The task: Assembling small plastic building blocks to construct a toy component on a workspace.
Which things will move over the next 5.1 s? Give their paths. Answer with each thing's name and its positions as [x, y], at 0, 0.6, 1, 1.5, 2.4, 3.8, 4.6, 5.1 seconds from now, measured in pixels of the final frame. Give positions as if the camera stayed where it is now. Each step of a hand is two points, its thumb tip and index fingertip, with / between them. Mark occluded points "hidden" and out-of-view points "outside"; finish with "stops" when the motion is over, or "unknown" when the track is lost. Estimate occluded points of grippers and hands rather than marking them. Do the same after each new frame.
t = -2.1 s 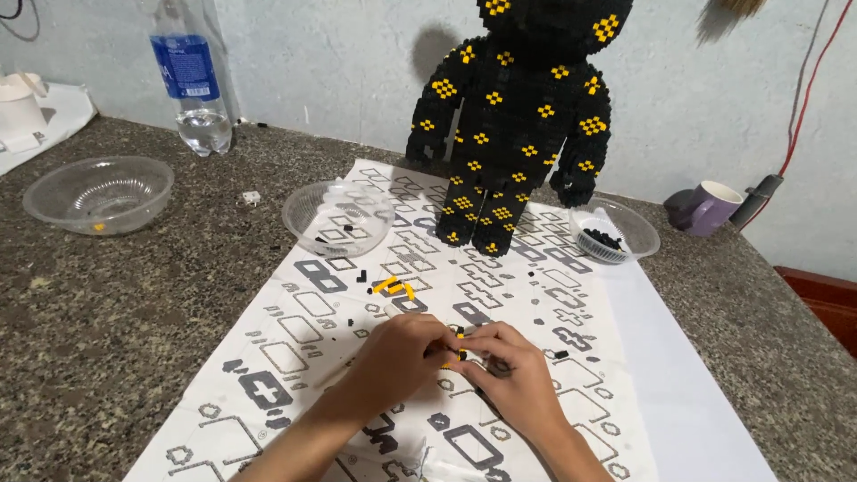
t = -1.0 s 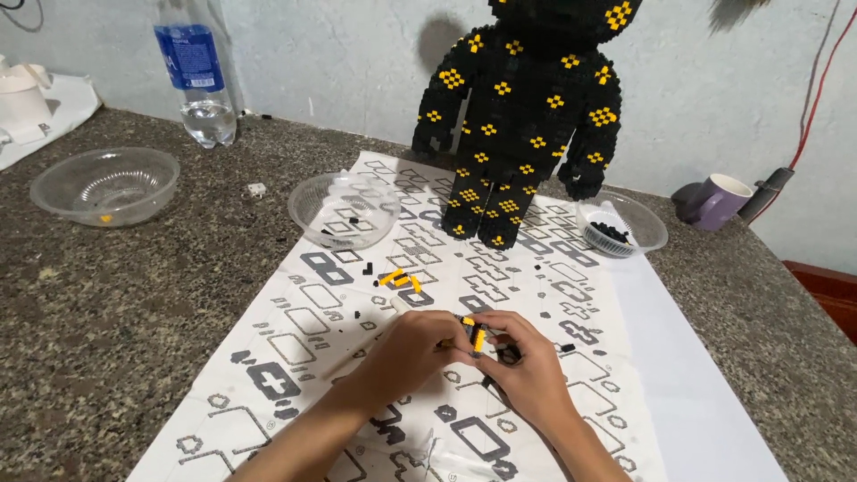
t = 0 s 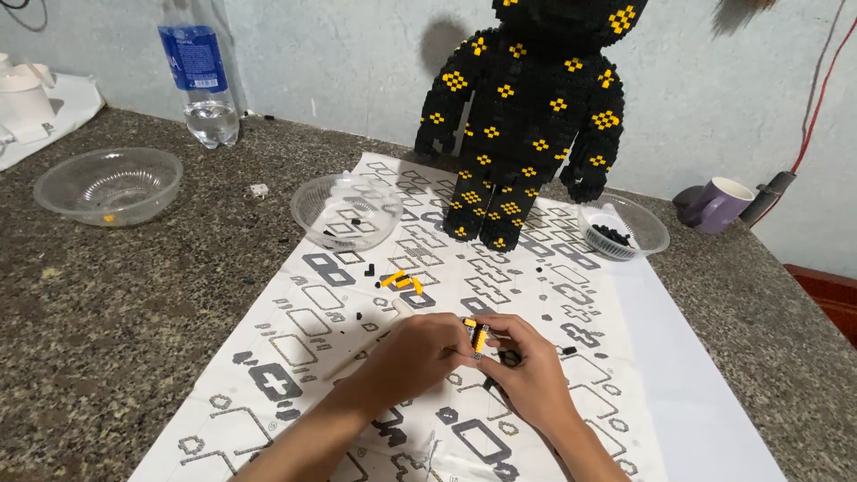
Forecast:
black and yellow block assembly: [475, 336] [476, 336] [478, 334] [475, 339] [476, 341] [456, 336] [451, 329] [449, 333]
small white plastic hammer: [375, 340] [375, 340] [375, 340] [375, 340] [375, 340] [473, 310] [472, 355] [420, 279]
left hand: [469, 357]/[461, 354] [471, 358]/[459, 354] [462, 359]/[462, 358] [459, 348]/[466, 347] [461, 348]/[463, 349] [411, 362]/[441, 320] [410, 377]/[445, 331] [400, 304]/[406, 296]
right hand: [474, 362]/[476, 323] [473, 363]/[477, 324] [474, 362]/[476, 320] [470, 361]/[479, 317] [469, 361]/[481, 319] [470, 357]/[480, 305] [476, 358]/[476, 307] [441, 370]/[462, 297]

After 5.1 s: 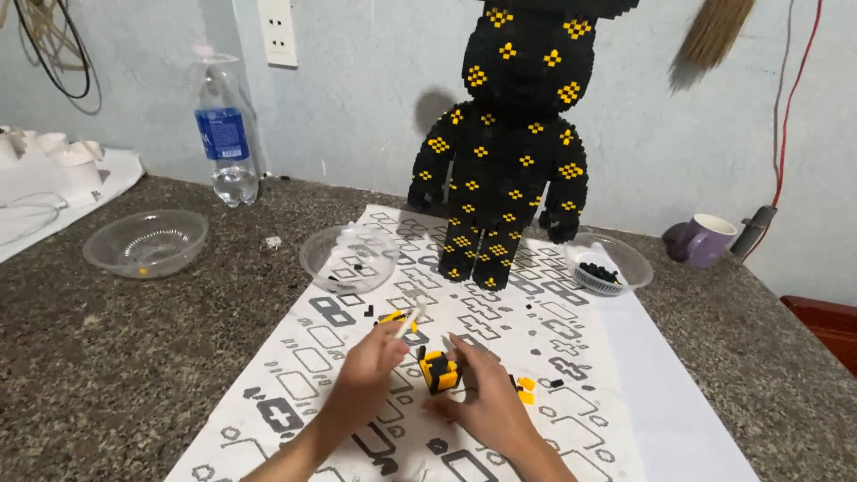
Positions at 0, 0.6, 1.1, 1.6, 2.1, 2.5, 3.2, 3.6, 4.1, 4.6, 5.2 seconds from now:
black and yellow block assembly: [441, 370] [497, 349] [497, 357] [487, 369] [484, 370] [487, 368] [491, 366] [508, 346] [520, 338] [491, 357] [468, 378]
small white plastic hammer: [411, 319] [423, 311] [441, 311] [453, 335] [460, 348] [461, 355] [453, 344] [445, 347] stops
tiny black brick: hidden [492, 392] [492, 392] [492, 392] [492, 392] [492, 392] [492, 392] [492, 392] [492, 392] [403, 338] hidden
left hand: [393, 342]/[401, 334] [408, 332]/[415, 319] [421, 334]/[430, 319] [471, 395]/[457, 329] [471, 390]/[461, 350] [471, 390]/[462, 353] [469, 384]/[448, 352] [431, 359]/[416, 354] [486, 398]/[491, 380] [430, 333]/[428, 326] [455, 384]/[456, 375]
right hand: [433, 405]/[452, 334] [521, 356]/[516, 316] [511, 360]/[508, 317] [502, 372]/[496, 323] [502, 372]/[498, 326] [503, 369]/[499, 325] [506, 370]/[503, 324] [522, 356]/[519, 313] [533, 347]/[531, 314] [505, 369]/[504, 325] [470, 405]/[468, 357]

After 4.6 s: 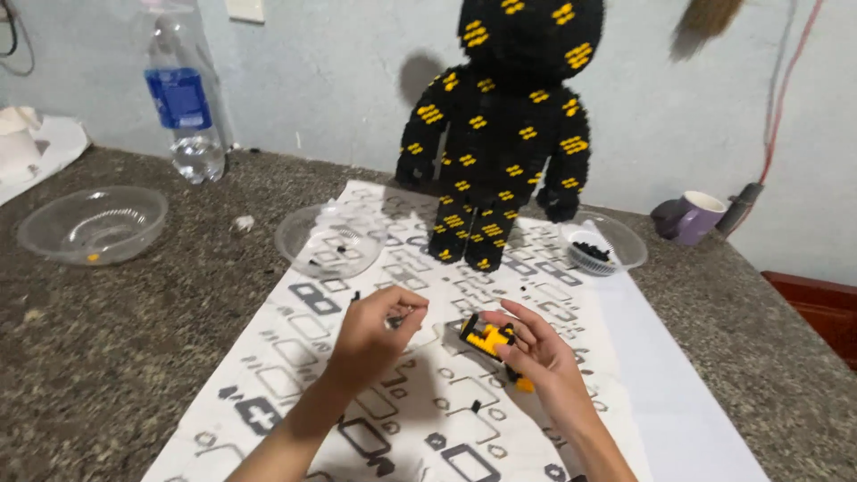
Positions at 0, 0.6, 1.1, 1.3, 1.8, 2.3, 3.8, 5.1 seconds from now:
black and yellow block assembly: [487, 337] [463, 360] stops
left hand: [423, 314]/[422, 306] [450, 367]/[451, 358] [451, 372]/[451, 365] [452, 374]/[450, 367] [453, 374]/[448, 371] [450, 374]/[447, 371] [435, 376]/[445, 368] [445, 375]/[450, 368]
right hand: [502, 350]/[500, 304] [465, 387]/[461, 338] stops

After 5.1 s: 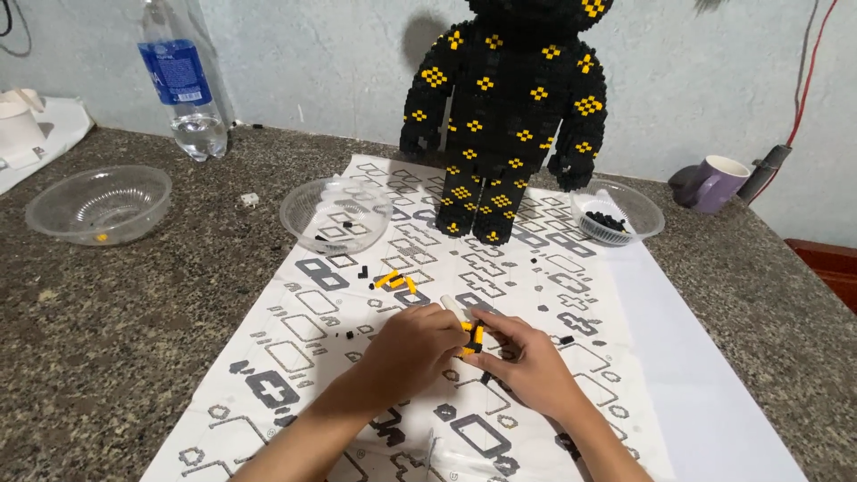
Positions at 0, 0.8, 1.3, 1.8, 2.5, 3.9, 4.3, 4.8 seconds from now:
black and yellow block assembly: [471, 337] [459, 337] [460, 335] [460, 336] [481, 312] [449, 358] [470, 338] [473, 333]
small white plastic hammer: [449, 304] [449, 304] [452, 293] [465, 340] [419, 320] stops
left hand: [453, 353]/[459, 346] [419, 357]/[416, 326] [401, 365]/[416, 338] [417, 394]/[440, 329] [410, 285]/[410, 275] [391, 282]/[399, 274] [390, 292]/[406, 286] [391, 298]/[402, 287]
right hand: [469, 362]/[474, 316] [471, 360]/[474, 316] [472, 360]/[474, 316] [475, 361]/[475, 319] [502, 321]/[494, 291] [470, 372]/[461, 334] [492, 336]/[482, 315] [495, 330]/[482, 320]

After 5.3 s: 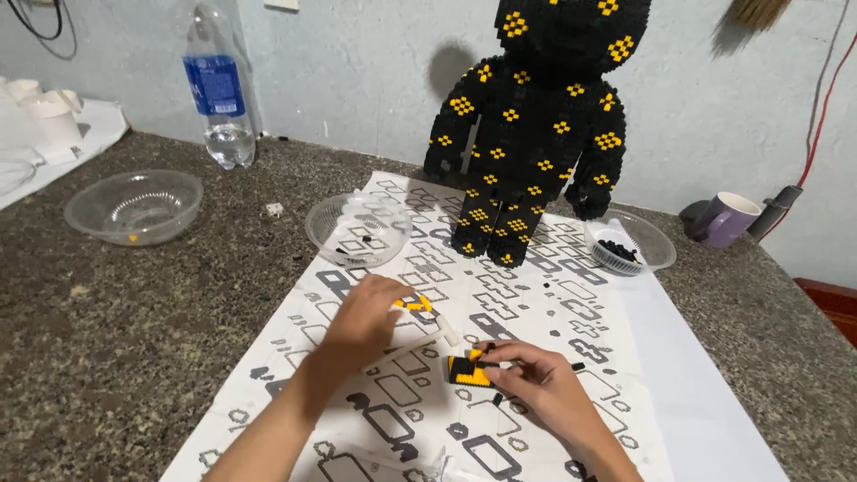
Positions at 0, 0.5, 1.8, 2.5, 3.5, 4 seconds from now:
thin yellow brick: [415, 307] hidden [463, 365] [466, 368] stops
left hand: [397, 312]/[408, 295] [423, 310]/[434, 307] [458, 368]/[459, 362] [457, 371]/[456, 366] [457, 373]/[454, 372] [463, 372]/[459, 367]
right hand: [492, 376]/[483, 369] [485, 373]/[479, 367] [485, 385]/[478, 368] [481, 389]/[476, 373] stops

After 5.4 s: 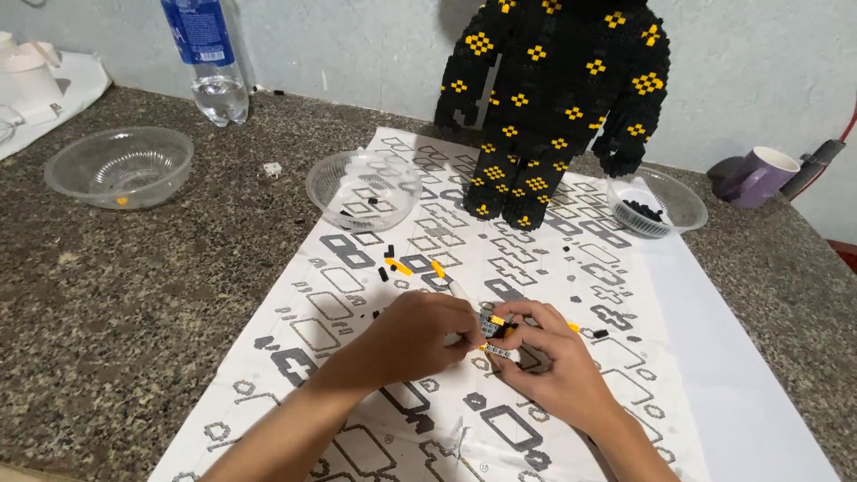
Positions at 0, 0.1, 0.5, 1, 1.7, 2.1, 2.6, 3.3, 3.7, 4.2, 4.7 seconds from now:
left hand: [470, 344]/[471, 343] [472, 344]/[470, 343] [472, 344]/[470, 343] [470, 346]/[469, 344] [471, 344]/[479, 340] [487, 344]/[496, 335] [483, 344]/[484, 339] [487, 334]/[484, 337] [482, 340]/[481, 336] stops
right hand: [499, 369]/[501, 354] [499, 368]/[498, 353] [501, 369]/[498, 353] [500, 369]/[497, 354] [489, 362]/[489, 346] [503, 355]/[502, 334] [504, 356]/[498, 333] stops

